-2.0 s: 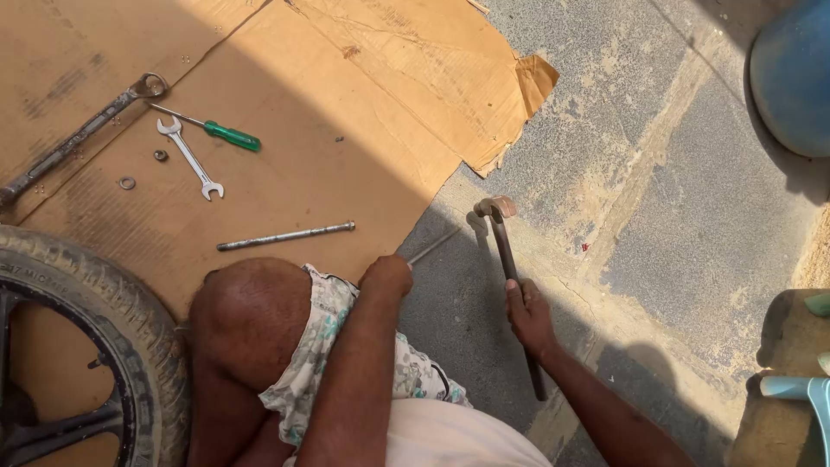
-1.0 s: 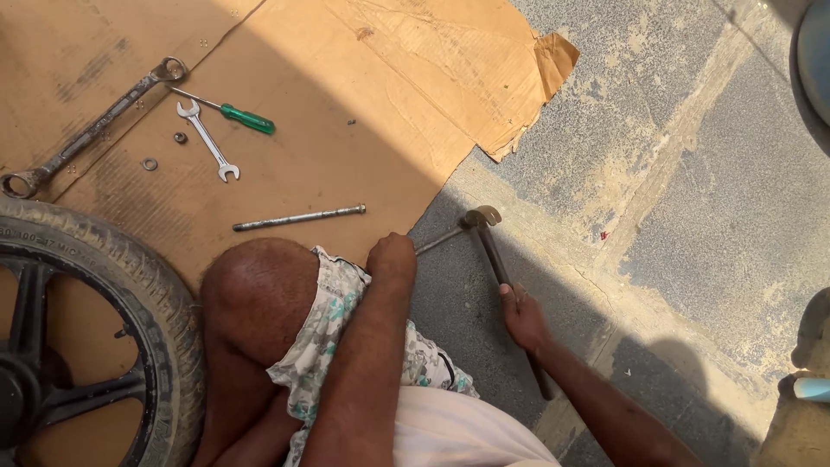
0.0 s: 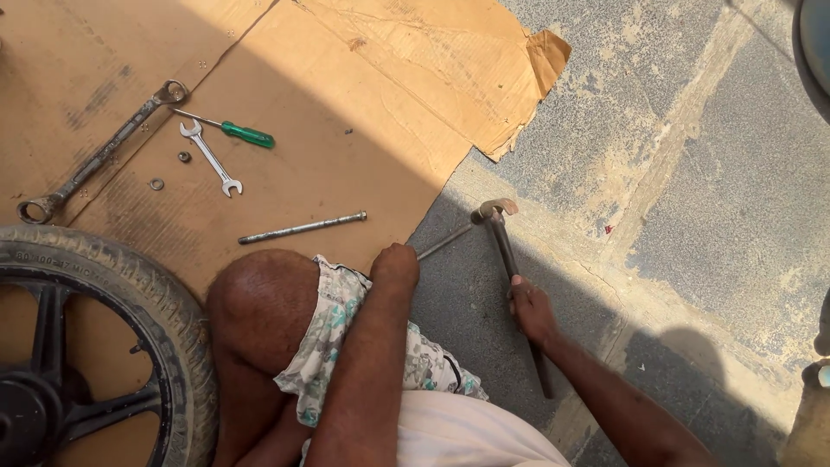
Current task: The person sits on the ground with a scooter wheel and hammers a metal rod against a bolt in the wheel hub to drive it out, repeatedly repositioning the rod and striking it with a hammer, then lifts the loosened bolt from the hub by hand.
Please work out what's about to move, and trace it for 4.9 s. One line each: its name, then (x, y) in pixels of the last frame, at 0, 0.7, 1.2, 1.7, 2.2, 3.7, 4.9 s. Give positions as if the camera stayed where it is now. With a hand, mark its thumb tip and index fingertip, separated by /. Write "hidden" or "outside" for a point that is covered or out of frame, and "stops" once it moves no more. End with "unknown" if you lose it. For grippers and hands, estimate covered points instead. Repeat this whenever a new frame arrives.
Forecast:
long dark metal rod (punch): (429, 252) (430, 244) (427, 244) (426, 245) (428, 246) (427, 243) (427, 234)

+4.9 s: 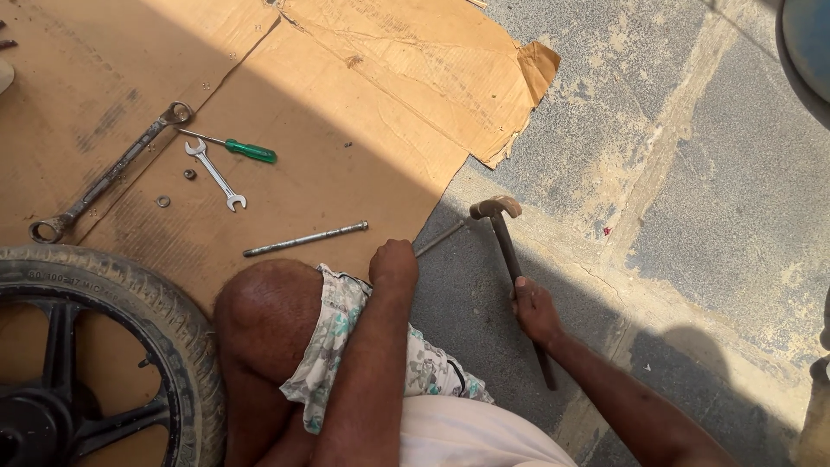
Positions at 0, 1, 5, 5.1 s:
claw hammer with dark handle: (516, 271) (518, 263) hidden (404, 185)
long dark metal rod (punch): (427, 248) (426, 251) outside outside
left hand: (403, 264)/(404, 264) (401, 262)/(402, 260) outside outside

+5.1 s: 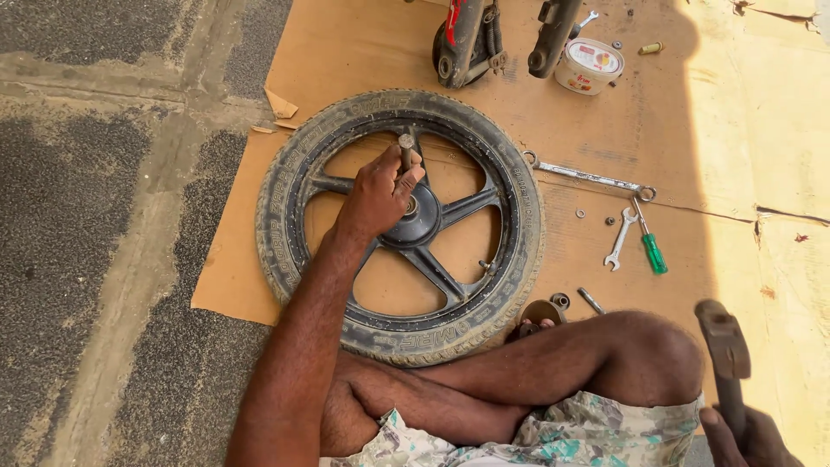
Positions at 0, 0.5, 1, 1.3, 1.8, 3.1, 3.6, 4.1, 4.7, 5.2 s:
claw hammer with dark handle: (731, 396) (566, 357) (650, 400) (732, 455) outside outside outside outside outside outside
long dark metal rod (punch): (407, 163) (355, 169) (326, 200) (449, 221) (689, 446) (604, 414) (603, 414) (607, 411) (610, 414) (613, 415)
left hand: (418, 168)/(414, 159) (347, 150)/(325, 138) (314, 215)/(285, 213) (432, 234)/(412, 230) (665, 423)/(656, 418) (582, 393)/(581, 388) (581, 390)/(580, 387) (582, 393)/(580, 393) stops
right hand: (704, 414)/(715, 423) (565, 372)/(569, 363) (645, 415)/(629, 410) (727, 461)/(703, 448) outside outside outside outside outside outside

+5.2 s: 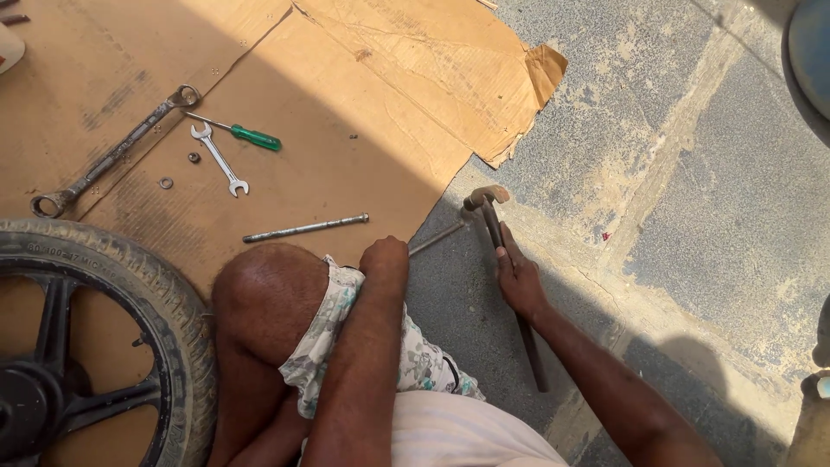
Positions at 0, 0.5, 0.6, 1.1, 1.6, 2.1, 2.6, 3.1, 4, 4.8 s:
claw hammer with dark handle: (506, 263) (514, 265) (505, 268) (504, 269) (505, 273) (502, 273) (505, 271) (498, 266) (507, 254) (501, 247)

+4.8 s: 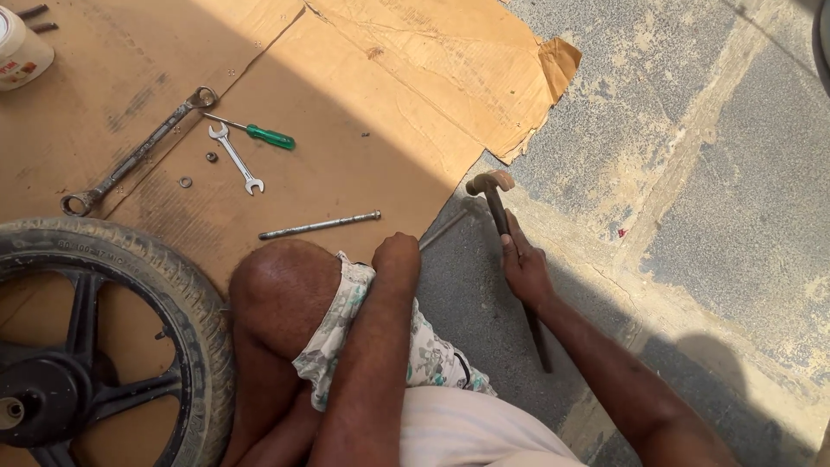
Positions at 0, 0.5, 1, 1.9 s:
claw hammer with dark handle: (511, 246) (511, 257) stops

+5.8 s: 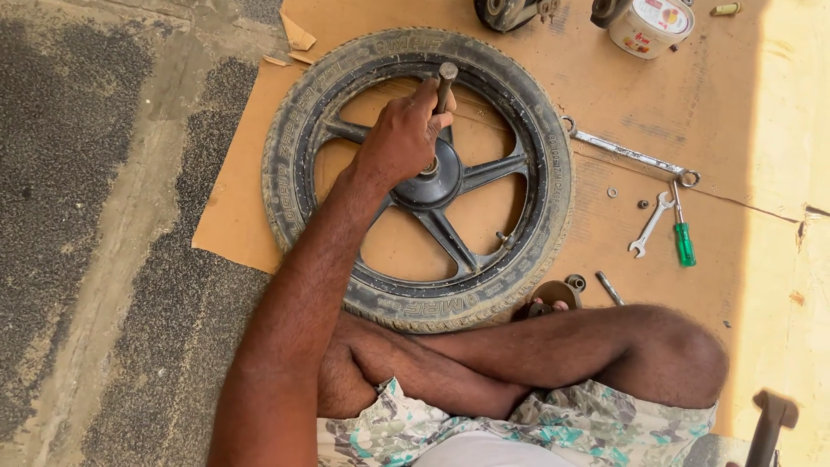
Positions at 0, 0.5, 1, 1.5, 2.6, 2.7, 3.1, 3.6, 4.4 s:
claw hammer with dark handle: hidden (567, 121) (544, 102) (537, 139) (536, 282) (534, 285) (552, 206) (532, 155) (582, 254)
long dark metal rod (punch): (440, 110) (445, 111) (448, 114) (449, 117) hidden hidden (465, 133) (468, 118) hidden
left hand: (443, 117)/(445, 105) (448, 117)/(449, 103) (445, 122)/(450, 106) (452, 120)/(452, 104) (475, 31)/(467, 78) (467, 55)/(462, 95) (496, 113)/(479, 130) (493, 99)/(482, 114) (441, 33)/(444, 82)

